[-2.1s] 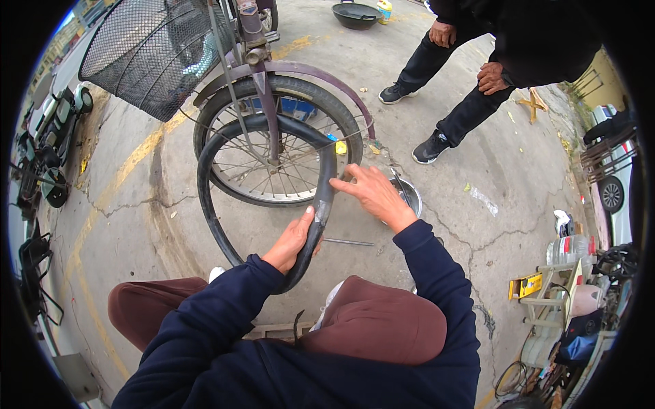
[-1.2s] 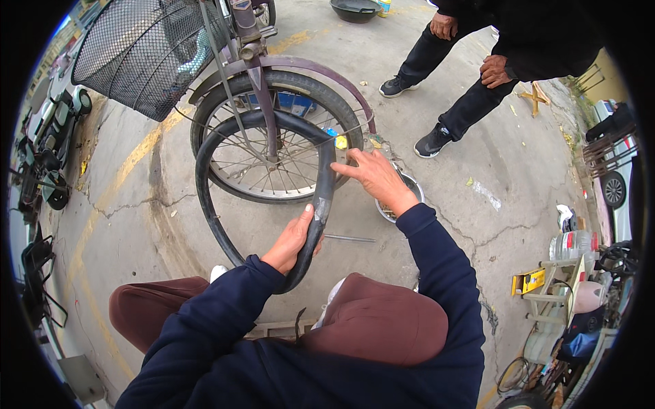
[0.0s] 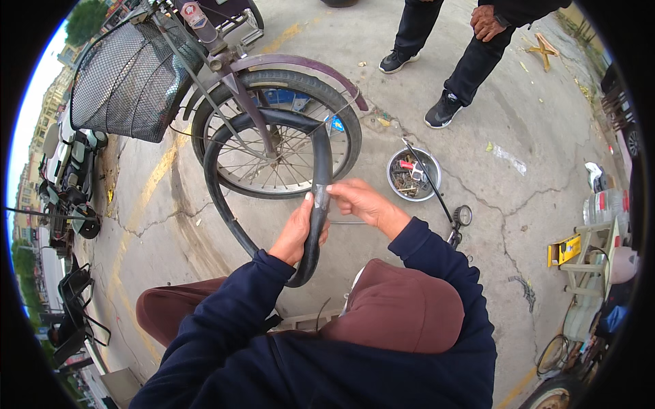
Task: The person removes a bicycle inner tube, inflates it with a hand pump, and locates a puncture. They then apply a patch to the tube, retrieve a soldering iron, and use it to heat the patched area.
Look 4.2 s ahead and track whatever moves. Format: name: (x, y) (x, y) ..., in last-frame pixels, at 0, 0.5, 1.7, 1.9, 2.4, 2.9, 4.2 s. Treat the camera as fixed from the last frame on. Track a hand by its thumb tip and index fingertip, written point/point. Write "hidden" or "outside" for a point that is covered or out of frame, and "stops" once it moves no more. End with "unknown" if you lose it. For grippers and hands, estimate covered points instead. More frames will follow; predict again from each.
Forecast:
black bicycle inner tube: (321, 184) (322, 184) (321, 189) (326, 191) (325, 195) stops
left hand: (309, 192)/(327, 213) (308, 192)/(327, 214) (311, 199)/(327, 218) (316, 201)/(331, 220) (316, 203)/(332, 224) stops
right hand: (331, 186)/(329, 196) (326, 188)/(327, 195) (401, 219)/(401, 213) (414, 213)/(414, 203) (430, 196)/(429, 190) (404, 193)/(398, 188) (406, 184)/(404, 180)

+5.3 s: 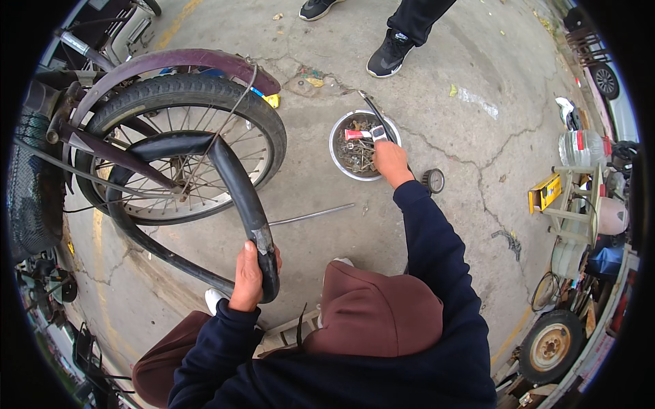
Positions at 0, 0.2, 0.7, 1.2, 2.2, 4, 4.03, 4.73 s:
black bicycle inner tube: (257, 223) (256, 221) (253, 224) (252, 224) (247, 222) (235, 234) (235, 234) (239, 229)
left hand: (246, 239)/(274, 252) (247, 240)/(272, 251) (244, 240)/(272, 254) (244, 241)/(270, 254) (247, 241)/(274, 253) (234, 233)/(268, 252) (235, 232)/(268, 252) (240, 230)/(269, 251)
right hand: (377, 153)/(377, 152) (359, 153)/(357, 148) (375, 159)/(371, 159) (359, 163)/(352, 161) (351, 148)/(350, 148) (268, 254)/(262, 249) (268, 254)/(262, 249) (268, 247)/(263, 242)

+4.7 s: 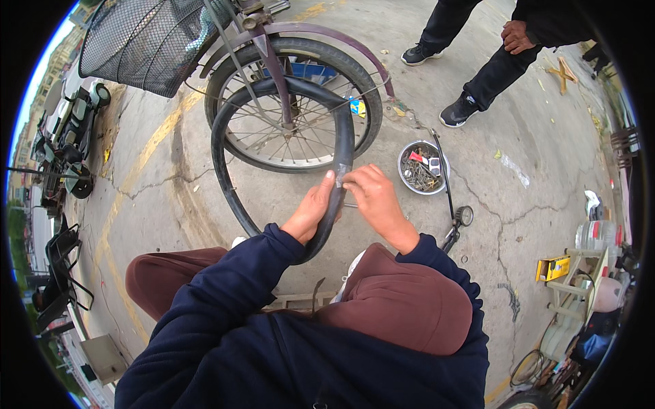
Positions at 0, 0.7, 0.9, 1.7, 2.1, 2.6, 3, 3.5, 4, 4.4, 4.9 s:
black bicycle inner tube: (344, 158) (345, 159) (345, 159) (347, 164) (356, 167) (365, 160) (364, 146) stops
small metal valve parts: hidden hidden hidden hidden (402, 217) (398, 216) (408, 194) (338, 251) (358, 193) (357, 182) (331, 182)
left hand: (329, 172)/(339, 199) (330, 171)/(342, 200) (331, 172)/(342, 199) (328, 177)/(339, 201) (347, 228)/(344, 214) (329, 229)/(329, 218) (247, 198)/(254, 198) (246, 177)/(256, 176) (250, 181)/(254, 180) (245, 183)/(252, 182) (239, 185)/(245, 185)
right hand: (350, 187)/(348, 181) (352, 188)/(352, 183) (349, 188)/(351, 184) (384, 219)/(388, 218) (401, 218)/(410, 216) (396, 220)/(397, 217) (406, 197)/(400, 194) (340, 254)/(336, 245) (357, 191)/(361, 184) (362, 172)/(386, 161) (361, 168)/(382, 153)

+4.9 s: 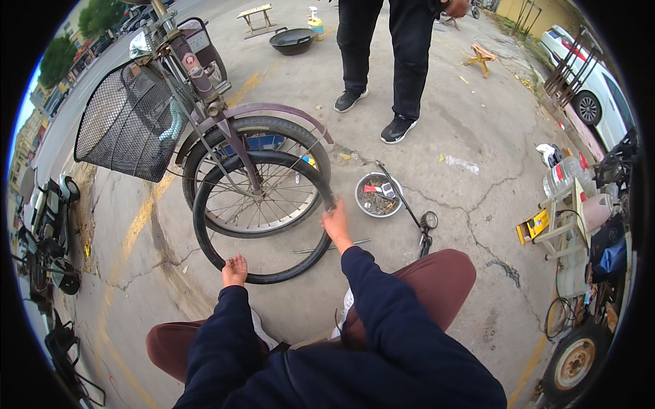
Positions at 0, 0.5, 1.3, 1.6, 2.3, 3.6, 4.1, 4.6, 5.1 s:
black bicycle inner tube: (326, 194) (326, 194) (326, 194) (326, 194) (326, 194) (326, 194) (326, 194) (335, 218) (329, 209)
small metal valve parts: (304, 233) (280, 239) (246, 260) (244, 263) hidden hidden hidden hidden hidden
left hand: (224, 258)/(230, 257) (230, 259)/(238, 256) (240, 262)/(247, 260) (238, 262)/(244, 262) (239, 262)/(244, 261) (231, 261)/(237, 262) (234, 259)/(241, 260) (241, 260)/(250, 259) (243, 262)/(247, 262)
right hand: (326, 213)/(340, 195) (277, 237)/(279, 236) (248, 257)/(246, 255) (245, 261)/(247, 262) (280, 171)/(277, 158) (333, 189)/(326, 198) (271, 227)/(274, 232) (248, 263)/(250, 267) (249, 265)/(252, 261)

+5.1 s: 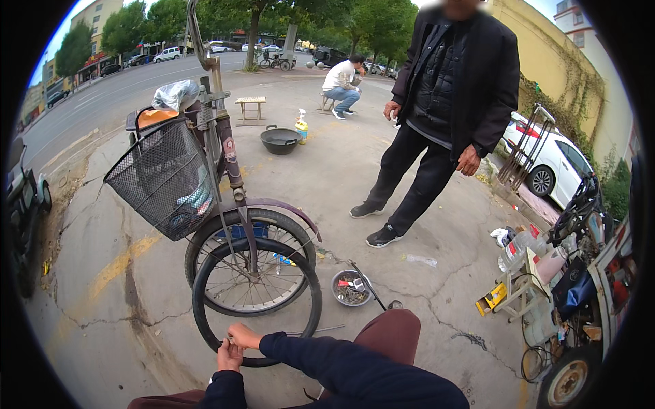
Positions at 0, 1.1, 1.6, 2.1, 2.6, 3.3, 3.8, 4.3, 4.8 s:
black bicycle inner tube: (316, 294) (314, 289) (313, 286) (315, 290) (306, 276) stops
right hand: (230, 340)/(233, 337) (229, 337)/(234, 343) (228, 336)/(230, 339) (229, 336)/(233, 338) (232, 335)/(239, 338) (233, 334)/(240, 339) (235, 333)/(241, 339) (236, 334)/(240, 337) (255, 324)/(254, 324)

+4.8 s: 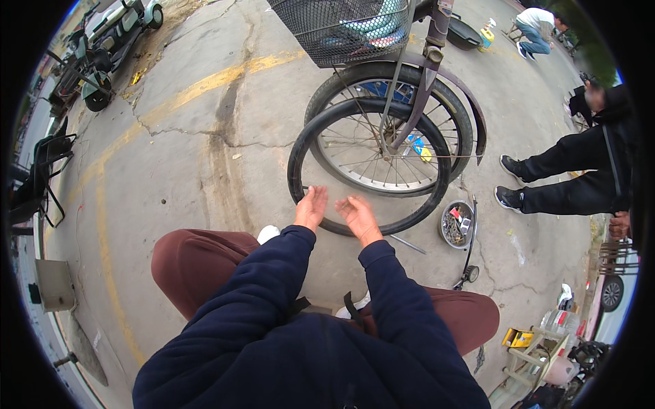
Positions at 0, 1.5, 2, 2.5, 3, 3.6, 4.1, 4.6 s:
black bicycle inner tube: (443, 179) (443, 179) (443, 179) (436, 206) (443, 190) (459, 225) (452, 249) (445, 284)
left hand: (310, 186)/(314, 186) (302, 179)/(304, 179) (363, 235)/(363, 232) (298, 177)/(292, 176) (287, 159)/(288, 158) (329, 115)/(321, 116) (386, 287)/(393, 250) (332, 269)/(349, 253)
right hand: (350, 198)/(349, 198) (439, 199)/(431, 208) (371, 219)/(360, 223) (409, 246)/(408, 250) (439, 167)/(446, 167) (453, 225)/(448, 228) (459, 216)/(450, 216) (423, 255)/(431, 224)

